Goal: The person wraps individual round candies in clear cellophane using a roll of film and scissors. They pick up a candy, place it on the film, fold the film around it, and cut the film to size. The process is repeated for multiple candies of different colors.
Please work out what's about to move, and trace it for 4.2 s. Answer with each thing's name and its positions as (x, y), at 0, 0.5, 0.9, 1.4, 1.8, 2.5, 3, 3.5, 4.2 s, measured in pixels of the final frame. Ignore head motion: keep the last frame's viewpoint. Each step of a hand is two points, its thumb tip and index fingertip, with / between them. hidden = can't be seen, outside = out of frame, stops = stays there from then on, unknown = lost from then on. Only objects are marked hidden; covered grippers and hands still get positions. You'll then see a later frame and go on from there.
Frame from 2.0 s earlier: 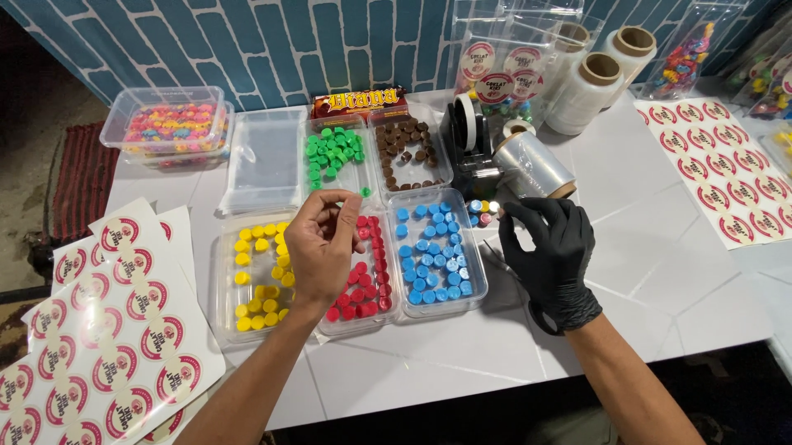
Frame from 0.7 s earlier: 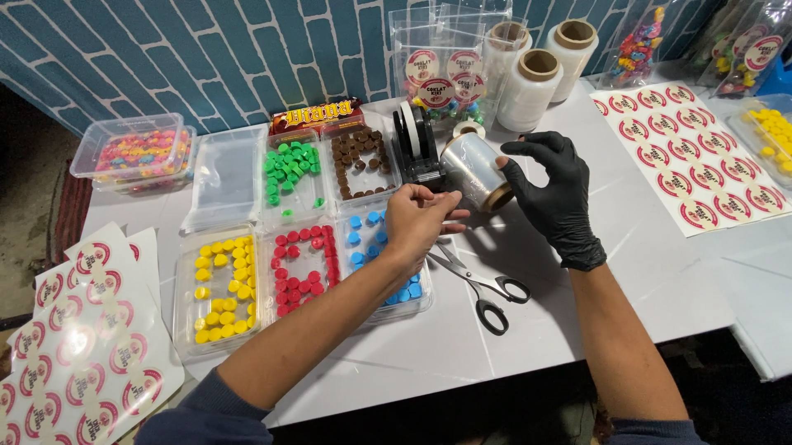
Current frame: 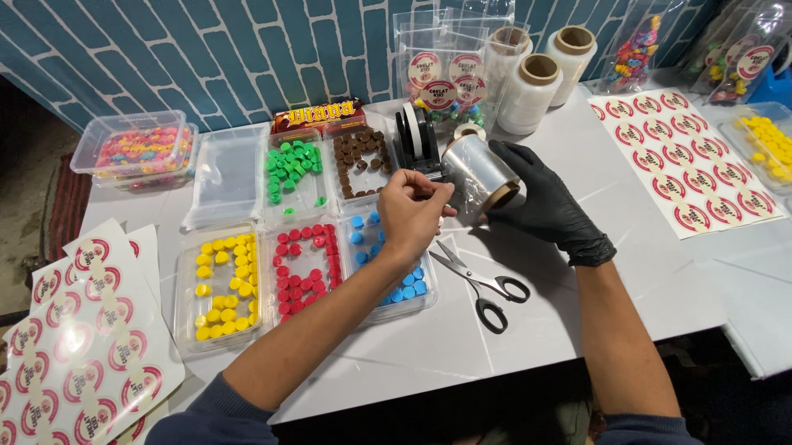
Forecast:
short roll of clear film: (481, 174) (482, 176) (483, 180) (476, 185) (481, 184) (476, 196) (476, 196) (474, 180) (479, 183)
left hand: (450, 188)/(432, 190) (425, 177)/(435, 168) (444, 179)/(429, 152) (441, 191)/(422, 145) (436, 202)/(422, 147) (428, 203)/(404, 142) (433, 200)/(429, 170) (435, 210)/(427, 168) (429, 211)/(420, 164)
right hand: (484, 218)/(489, 141) (495, 220)/(486, 146) (483, 221)/(490, 150) (474, 232)/(490, 162) (472, 232)/(483, 140) (410, 164)/(407, 144) (418, 160)/(413, 136) (478, 231)/(457, 132) (498, 227)/(469, 126)

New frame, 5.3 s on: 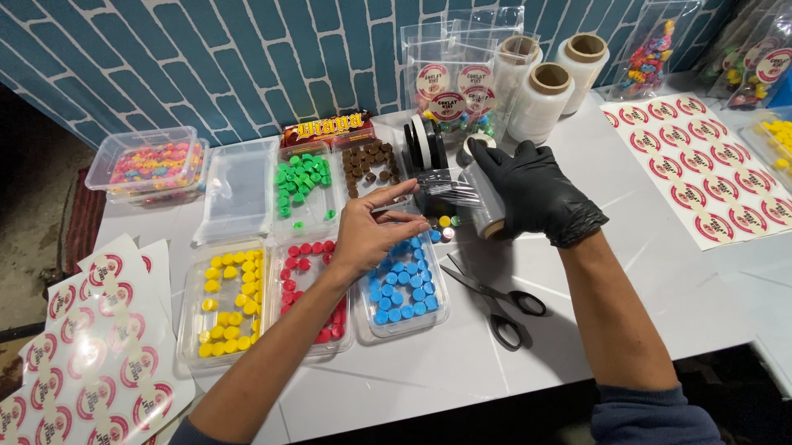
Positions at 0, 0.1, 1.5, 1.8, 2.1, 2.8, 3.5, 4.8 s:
black-handled scissors: (491, 294) (491, 294) (508, 304) (511, 317) (467, 305) (453, 260) (452, 257) (454, 271)
right hand: (502, 245)/(472, 144) (499, 246)/(471, 146) (533, 327)/(519, 286) (536, 352)/(516, 308) (482, 333)/(483, 350) (450, 272)/(446, 269) (449, 275)/(444, 267) (447, 286)/(446, 284)

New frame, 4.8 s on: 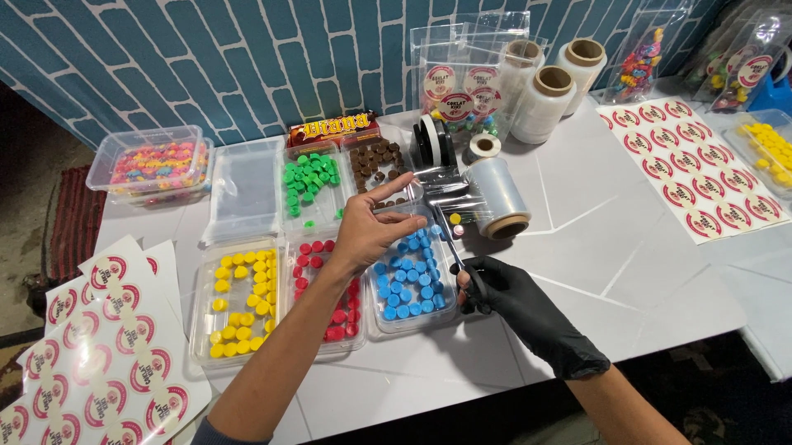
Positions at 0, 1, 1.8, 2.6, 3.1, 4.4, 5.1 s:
black-handled scissors: (459, 260) (460, 256) (453, 237) (449, 228) (444, 222) (545, 207) (548, 224)
cut piece of clear film: hidden hidden hidden hidden hidden (387, 181) (406, 217)
left hand: (423, 227)/(408, 174) (423, 226)/(408, 173) (422, 226)/(407, 173) (423, 226)/(407, 173) (423, 226)/(406, 173) (398, 213)/(383, 155) (409, 249)/(408, 186)
right hand: (453, 274)/(449, 274) (455, 278)/(449, 270) (445, 255)/(439, 250) (440, 245)/(438, 240) (434, 237)/(434, 232) (530, 229)/(540, 210) (495, 254)/(478, 129)

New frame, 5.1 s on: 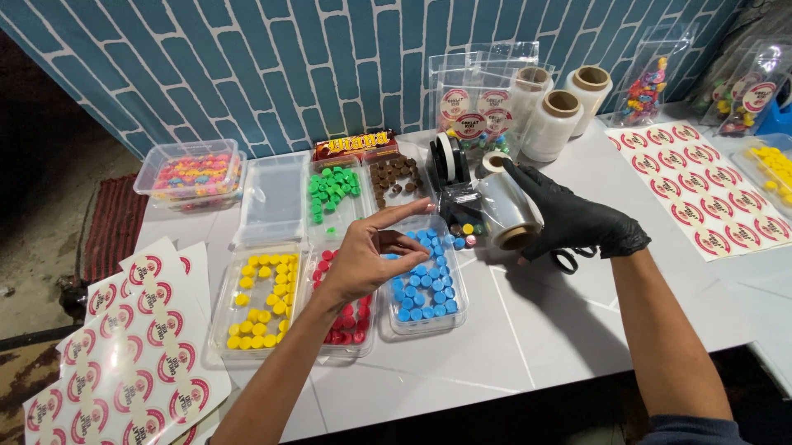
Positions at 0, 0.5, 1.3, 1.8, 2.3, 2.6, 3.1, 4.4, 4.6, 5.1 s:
short roll of clear film: (509, 210) (512, 201) (498, 189) stops
black-handled scissors: (561, 251) (561, 251) (561, 251) (561, 251) (561, 251) (561, 251) (561, 251) (596, 240) (581, 244) (487, 269)
cut piece of clear film: (423, 229) (421, 231) (439, 246) (432, 222) (430, 225) (433, 228) (432, 231) (428, 239) (429, 242) (432, 247)
left hand: (426, 258)/(427, 200) (421, 262)/(417, 203) (438, 280)/(445, 215) (424, 248)/(416, 189) (440, 257)/(421, 190) (436, 257)/(430, 201) (438, 261)/(437, 219) (431, 273)/(430, 210) (433, 276)/(431, 214) (439, 285)/(439, 221)
right hand: (507, 268)/(492, 150) (517, 245)/(503, 143) (440, 230)/(442, 192) (442, 212)/(446, 186) (421, 203)/(421, 177) (423, 204)/(424, 180) (421, 204)/(421, 184) (618, 265)/(621, 231) (603, 275)/(593, 237) (517, 295)/(497, 268)

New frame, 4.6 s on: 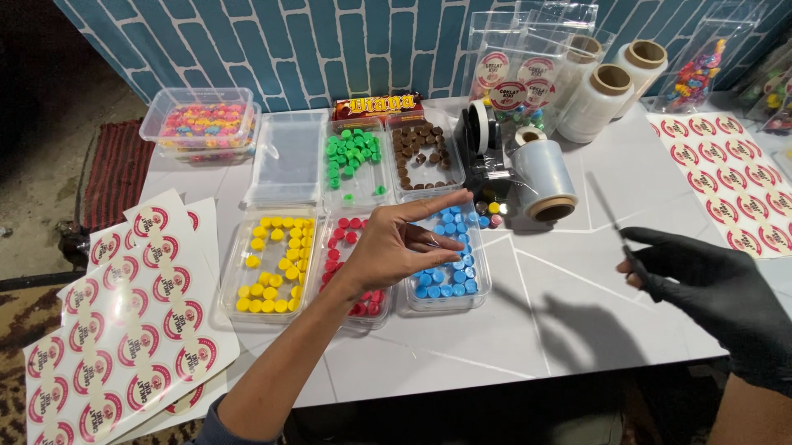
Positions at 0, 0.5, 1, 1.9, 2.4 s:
black-handled scissors: (622, 241) (520, 261) stops
left hand: (457, 262)/(462, 195) (463, 272)/(470, 203) (464, 281)/(476, 210) stops
right hand: (635, 275)/(627, 233) (542, 288)/(521, 258) (536, 286)/(510, 260) (543, 282)/(518, 257) (542, 267)/(519, 257)

